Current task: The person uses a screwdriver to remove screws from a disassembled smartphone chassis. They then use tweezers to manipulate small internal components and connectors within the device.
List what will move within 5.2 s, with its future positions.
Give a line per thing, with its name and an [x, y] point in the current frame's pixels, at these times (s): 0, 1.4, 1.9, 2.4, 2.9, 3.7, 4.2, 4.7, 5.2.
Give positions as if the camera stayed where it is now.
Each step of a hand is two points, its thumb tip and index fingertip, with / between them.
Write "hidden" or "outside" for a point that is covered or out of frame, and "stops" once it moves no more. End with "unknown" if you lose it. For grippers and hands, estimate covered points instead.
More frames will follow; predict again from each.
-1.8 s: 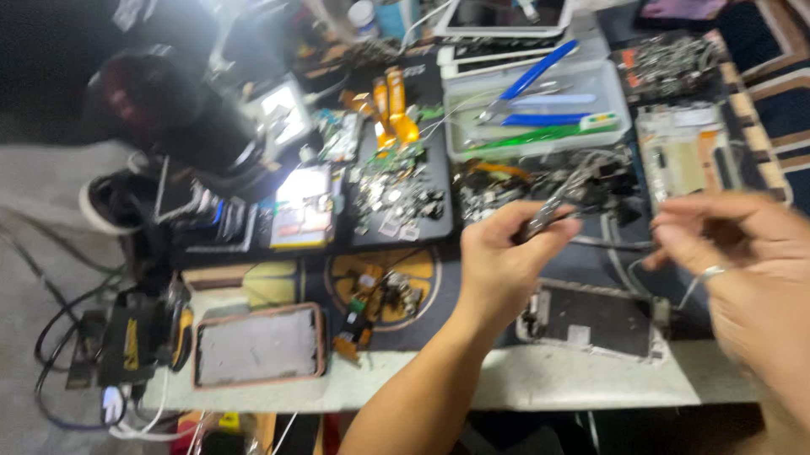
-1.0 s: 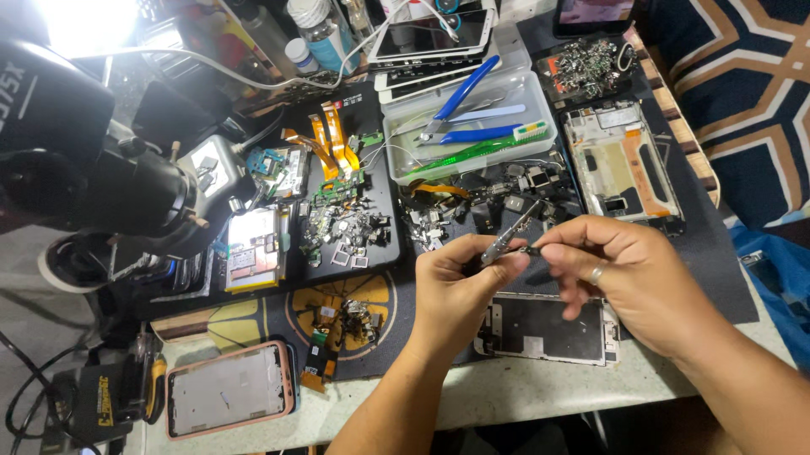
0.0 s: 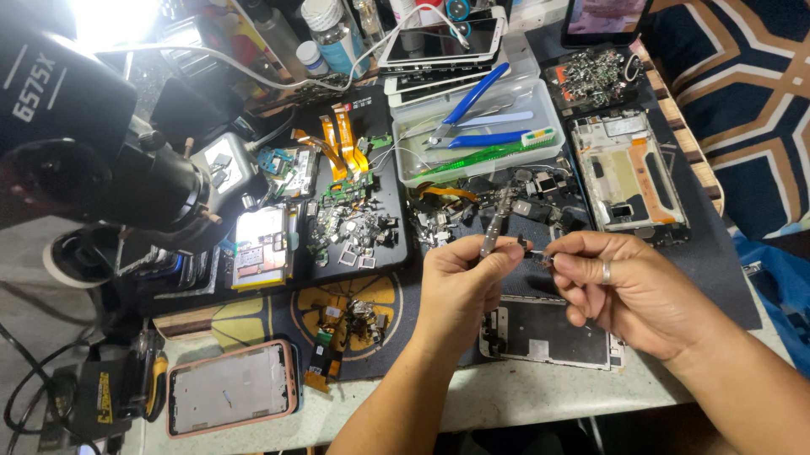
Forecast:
silver screwdriver with red cap: [496, 224] [518, 244] [525, 245] [523, 244] [521, 244] [563, 283] [526, 272] [411, 306] [412, 268]
small black phone component: [532, 250] [539, 254] [537, 258] [534, 259] [533, 258] hidden hidden hidden [405, 340]
left hand: [513, 251]/[521, 251] [532, 274]/[532, 248] [538, 275]/[534, 254] [533, 273]/[534, 255] [531, 271]/[534, 254] [542, 292]/[538, 265] [524, 284]/[516, 261] [416, 316]/[406, 303] [409, 287]/[403, 275]
right hand: [567, 257]/[553, 256] [568, 246]/[554, 252] [564, 253]/[553, 252] [564, 254]/[553, 254] [565, 253]/[553, 256] [564, 282]/[554, 278] [597, 245]/[585, 242] [601, 238]/[588, 239] [595, 230]/[578, 242]

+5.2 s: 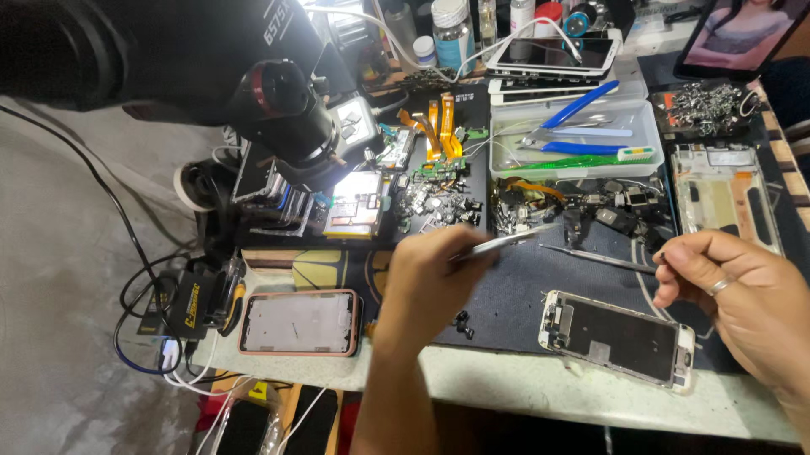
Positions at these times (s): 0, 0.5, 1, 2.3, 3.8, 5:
silver screwdriver with red cap: [500, 243] [648, 306] [602, 282] [540, 194] [494, 297] [521, 306]
white phone screen assembly: [616, 341] [616, 341] hidden hidden [599, 332] [593, 333]
left hand: [493, 259]/[490, 246] [622, 308]/[619, 290] [601, 265]/[586, 256] [549, 218]/[526, 194] [491, 305]/[455, 295] [525, 316]/[510, 296]
right hand: [682, 250]/[660, 260] [678, 246]/[673, 237] [486, 113]/[488, 107] [641, 230]/[649, 210] [612, 393]/[559, 322] [607, 395]/[561, 329]

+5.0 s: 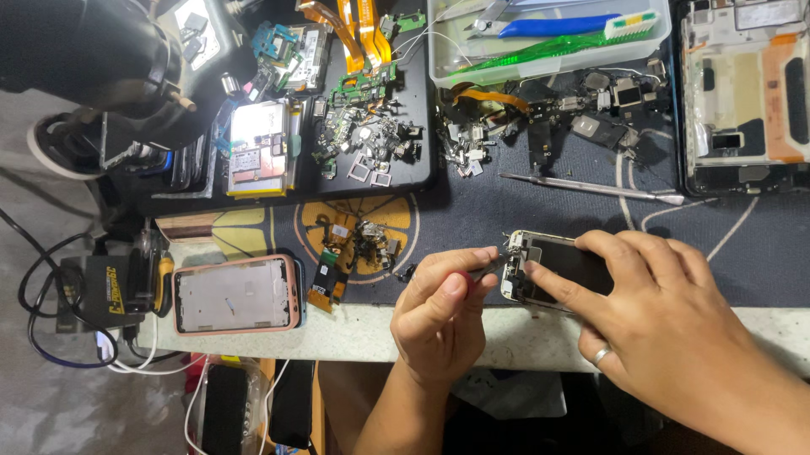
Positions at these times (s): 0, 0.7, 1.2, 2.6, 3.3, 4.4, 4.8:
silver screwdriver with red cap: [481, 270] [465, 282] [468, 287] [457, 283] [427, 262] [485, 248] [481, 250]
white phone screen assembly: [576, 273] [580, 278] [578, 271] [586, 273] [599, 275] [589, 274] [590, 274]
left hand: [490, 274]/[462, 268] [466, 284]/[432, 281] [476, 287]/[440, 289] [458, 282]/[418, 290] [425, 258]/[391, 222] [514, 292]/[503, 281] [508, 287]/[493, 286]
right hand: [588, 334]/[538, 269] [588, 326]/[562, 248] [592, 336]/[527, 281] [554, 323]/[519, 269] [522, 288]/[522, 272] [535, 287]/[540, 275] [539, 284]/[542, 272]

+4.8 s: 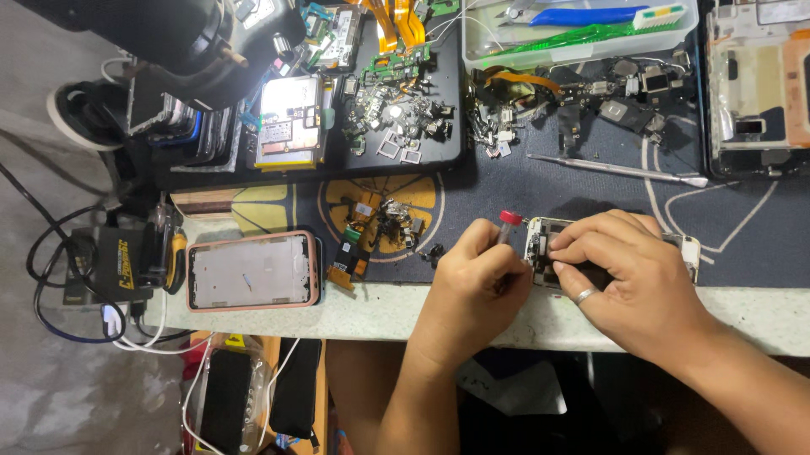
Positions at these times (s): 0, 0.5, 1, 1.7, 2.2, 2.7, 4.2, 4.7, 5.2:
silver screwdriver with red cap: [505, 235] [495, 229] [496, 228] [493, 229] [502, 232] [483, 224] [502, 224] stops
left hand: [530, 272]/[516, 270] [520, 272]/[502, 271] [520, 271]/[504, 272] [522, 269]/[506, 266] [535, 273]/[523, 262] [526, 257]/[516, 242] [527, 256]/[523, 253] [531, 253]/[524, 249] [542, 249]/[533, 245]
right hand: [560, 270]/[563, 257] [561, 274]/[565, 261] [568, 268]/[574, 260] [567, 272]/[571, 259] [548, 283]/[546, 257] [573, 279]/[566, 262] [563, 293]/[557, 251] [606, 303]/[621, 216] [616, 279]/[629, 234]

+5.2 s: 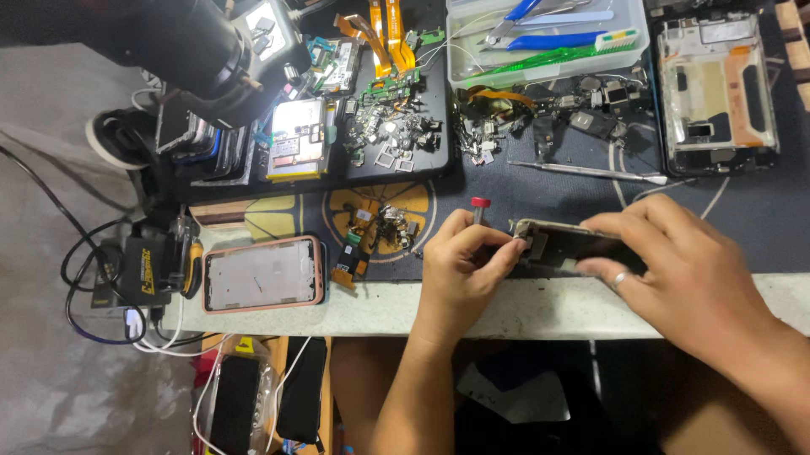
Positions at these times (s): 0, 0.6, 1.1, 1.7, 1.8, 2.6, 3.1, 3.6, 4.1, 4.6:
silver screwdriver with red cap: [480, 220] [490, 237] [491, 225] [497, 208] [498, 207] [495, 209] [496, 205] [493, 204] [492, 206] [448, 204]
white phone screen assembly: [585, 250] [634, 254] [599, 270] [567, 259] stops
left hand: [519, 245]/[510, 241] [522, 259]/[523, 236] [533, 238]/[520, 218] [520, 233]/[509, 234] [519, 231]/[508, 233] [517, 225]/[508, 226] [517, 228]/[506, 230] [515, 228]/[503, 232] [517, 223]/[504, 229] [479, 210]/[487, 212]
right hand: [588, 272]/[595, 230] [615, 290]/[616, 278] [614, 272]/[606, 232] [587, 254]/[571, 223] [586, 254]/[572, 222] [587, 256]/[571, 224] [586, 255]/[568, 225] [584, 255]/[567, 225] [586, 256]/[567, 226] [593, 251]/[576, 230]

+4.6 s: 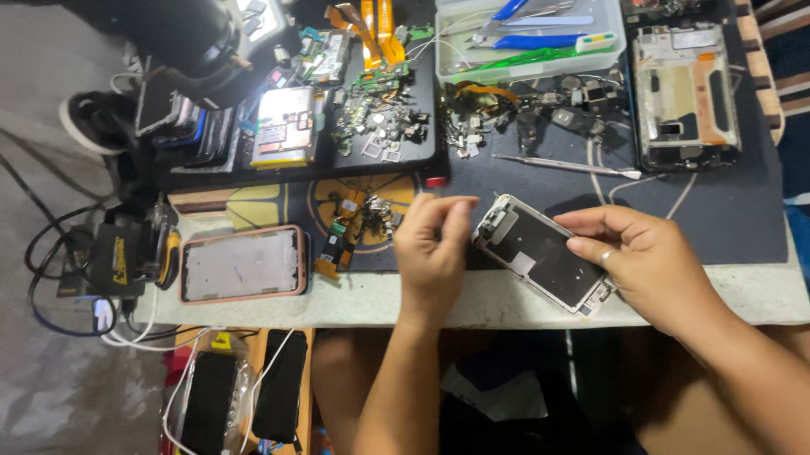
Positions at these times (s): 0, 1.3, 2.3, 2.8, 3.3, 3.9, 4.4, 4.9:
silver screwdriver with red cap: [434, 195] [467, 206] [480, 209] [481, 210] [463, 205] [454, 202] [465, 209] [465, 209]
white phone screen assembly: [547, 255] [523, 233] [510, 229] [511, 230] [549, 222] [575, 229] [576, 240] [570, 234]
left hand: [464, 201]/[472, 203] [513, 230]/[499, 229] [514, 244]/[504, 246] [515, 243]/[506, 245] [505, 230]/[497, 232] [502, 224]/[494, 203] [514, 237]/[499, 226] [512, 233]/[497, 224]
right hand: [574, 244]/[558, 225] [564, 264]/[554, 228] [539, 269]/[525, 236] [540, 269]/[527, 234] [578, 226]/[565, 206] [609, 201]/[584, 194] [600, 208]/[574, 210] [590, 247]/[589, 235]

